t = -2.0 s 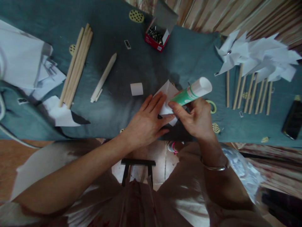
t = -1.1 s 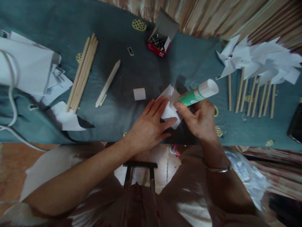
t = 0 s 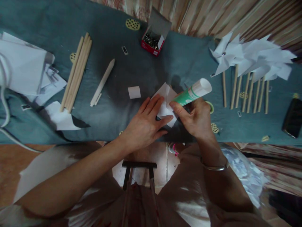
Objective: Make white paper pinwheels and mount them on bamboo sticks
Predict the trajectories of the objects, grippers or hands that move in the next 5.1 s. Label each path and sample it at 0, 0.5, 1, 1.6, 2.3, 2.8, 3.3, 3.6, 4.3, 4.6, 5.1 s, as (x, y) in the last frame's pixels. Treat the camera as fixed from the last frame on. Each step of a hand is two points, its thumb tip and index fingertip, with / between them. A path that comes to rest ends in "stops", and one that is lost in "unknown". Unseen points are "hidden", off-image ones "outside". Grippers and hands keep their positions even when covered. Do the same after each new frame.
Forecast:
green and white glue stick: (190, 95) (209, 90) (204, 100) (196, 102) (191, 102) (184, 102) (142, 82) (139, 87) stops
white glue stick cap: (134, 92) (134, 92) (141, 96) (163, 106) (163, 107) (157, 107) (122, 89) (121, 94) stops
white paper square with diagonal slits: (166, 103) (166, 103) (166, 103) (166, 103) (166, 103) (166, 103) (166, 103) (167, 105) (167, 104) (168, 112) (167, 112)
left hand: (164, 131)/(172, 118) (161, 122)/(168, 103) (144, 103)/(144, 93) (167, 116)/(167, 100) (167, 113)/(168, 101) (166, 113)/(165, 101) (134, 93)/(133, 83) (155, 118)/(162, 107) (164, 120)/(165, 119) (165, 128)/(167, 126) (166, 132)/(171, 128)
right hand: (170, 103)/(177, 105) (210, 84)/(195, 89) (205, 100)/(196, 103) (199, 103)/(193, 104) (192, 104)/(185, 105) (179, 107)/(174, 106) (184, 111)/(179, 108) (180, 120)/(172, 114) (181, 122)/(173, 116) (173, 128)/(172, 122) (171, 124)/(170, 125)

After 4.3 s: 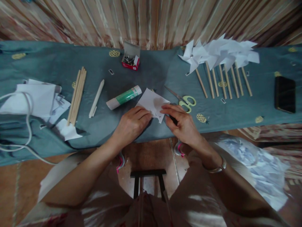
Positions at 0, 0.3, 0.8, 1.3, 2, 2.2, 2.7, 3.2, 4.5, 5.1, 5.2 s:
white paper square with diagonal slits: (153, 105) (153, 112) stops
left hand: (151, 119)/(152, 118) (152, 125)/(154, 124) (153, 129)/(158, 125) (153, 126)/(157, 124) (153, 125)/(157, 124) (153, 125)/(157, 124) (153, 126)/(157, 124) (152, 126)/(156, 125) (153, 125)/(157, 125) (148, 123)/(152, 120) (148, 123)/(152, 120)
right hand: (167, 118)/(158, 114) (160, 124)/(158, 119) (158, 121)/(158, 123) (158, 120)/(157, 122) (158, 121)/(158, 121) (158, 121)/(157, 119) (158, 121)/(153, 118) (160, 124)/(153, 123) (170, 116)/(161, 105) (166, 117)/(160, 112) (164, 118)/(159, 113)

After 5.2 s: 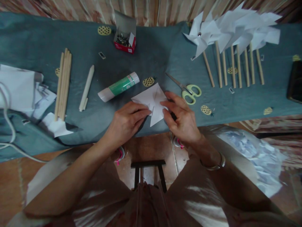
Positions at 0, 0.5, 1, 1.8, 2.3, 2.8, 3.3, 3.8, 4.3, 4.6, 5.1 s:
left hand: (147, 116)/(152, 113) (147, 111)/(150, 106) (147, 110)/(148, 97) (146, 110)/(149, 97) (150, 112)/(151, 112) (151, 115)/(152, 113) (152, 115)/(151, 114) (152, 116)/(152, 113) (160, 125)/(158, 110) (158, 123)/(158, 119) (152, 126)/(153, 125)
right hand: (165, 111)/(159, 105) (164, 112)/(157, 107) (164, 111)/(156, 105) (160, 115)/(148, 108) (157, 114)/(147, 109) (162, 111)/(149, 104) (156, 113)/(147, 109) (170, 108)/(162, 95) (171, 111)/(162, 101) (171, 114)/(163, 104) (168, 126)/(162, 117)

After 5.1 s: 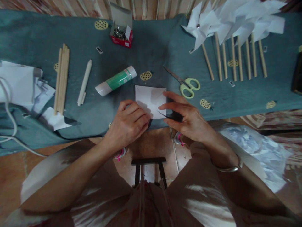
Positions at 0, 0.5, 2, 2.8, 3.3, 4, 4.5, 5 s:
left hand: (149, 119)/(150, 119) (147, 124)/(150, 124) (150, 125)/(155, 121) (152, 124)/(154, 122) (152, 123)/(153, 122) (152, 121)/(153, 121) (142, 111)/(146, 111) (155, 121)/(154, 115)
right hand: (165, 121)/(159, 111) (157, 118)/(155, 118) (157, 113)/(156, 117) (155, 114)/(149, 114) (156, 119)/(146, 111) (163, 116)/(152, 104) (168, 104)/(162, 95) (166, 110)/(158, 104)

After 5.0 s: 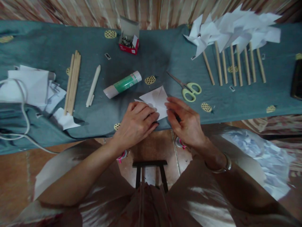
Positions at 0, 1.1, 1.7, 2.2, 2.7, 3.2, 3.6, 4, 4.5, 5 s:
white paper square with diagonal slits: (155, 103) (157, 111) (156, 111) (156, 110) (156, 111) (155, 110) (155, 109) (155, 108) (159, 111) (157, 112)
left hand: (158, 122)/(158, 117) (151, 126)/(154, 124) (154, 127)/(158, 124) (154, 126)/(158, 123) (154, 125)/(157, 122) (153, 125)/(157, 122) (153, 125)/(156, 123) (153, 124)/(156, 122) (152, 122)/(154, 120) (148, 117)/(153, 114)
right hand: (170, 112)/(162, 106) (163, 119)/(160, 120) (159, 117)/(159, 118) (160, 117)/(161, 118) (159, 117)/(159, 118) (163, 119)/(153, 118) (160, 121)/(151, 117) (160, 120)/(151, 118) (172, 110)/(162, 102) (172, 111)/(164, 107)

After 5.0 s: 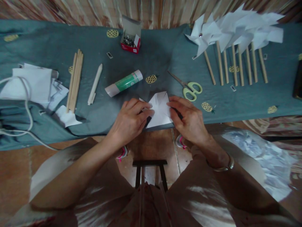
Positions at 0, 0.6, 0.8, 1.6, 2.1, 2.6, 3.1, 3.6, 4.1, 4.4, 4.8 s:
left hand: (148, 115)/(153, 113) (157, 125)/(159, 124) (157, 125)/(157, 125) (156, 128)/(156, 128) (159, 128)/(163, 123) (159, 127)/(163, 124) stops
right hand: (172, 110)/(165, 106) (177, 115)/(167, 111) (174, 121)/(166, 113) (170, 123)/(167, 124) (167, 117)/(165, 120) (166, 116)/(165, 119) (166, 116)/(165, 118) (165, 117)/(165, 119) (165, 116)/(163, 117) stops

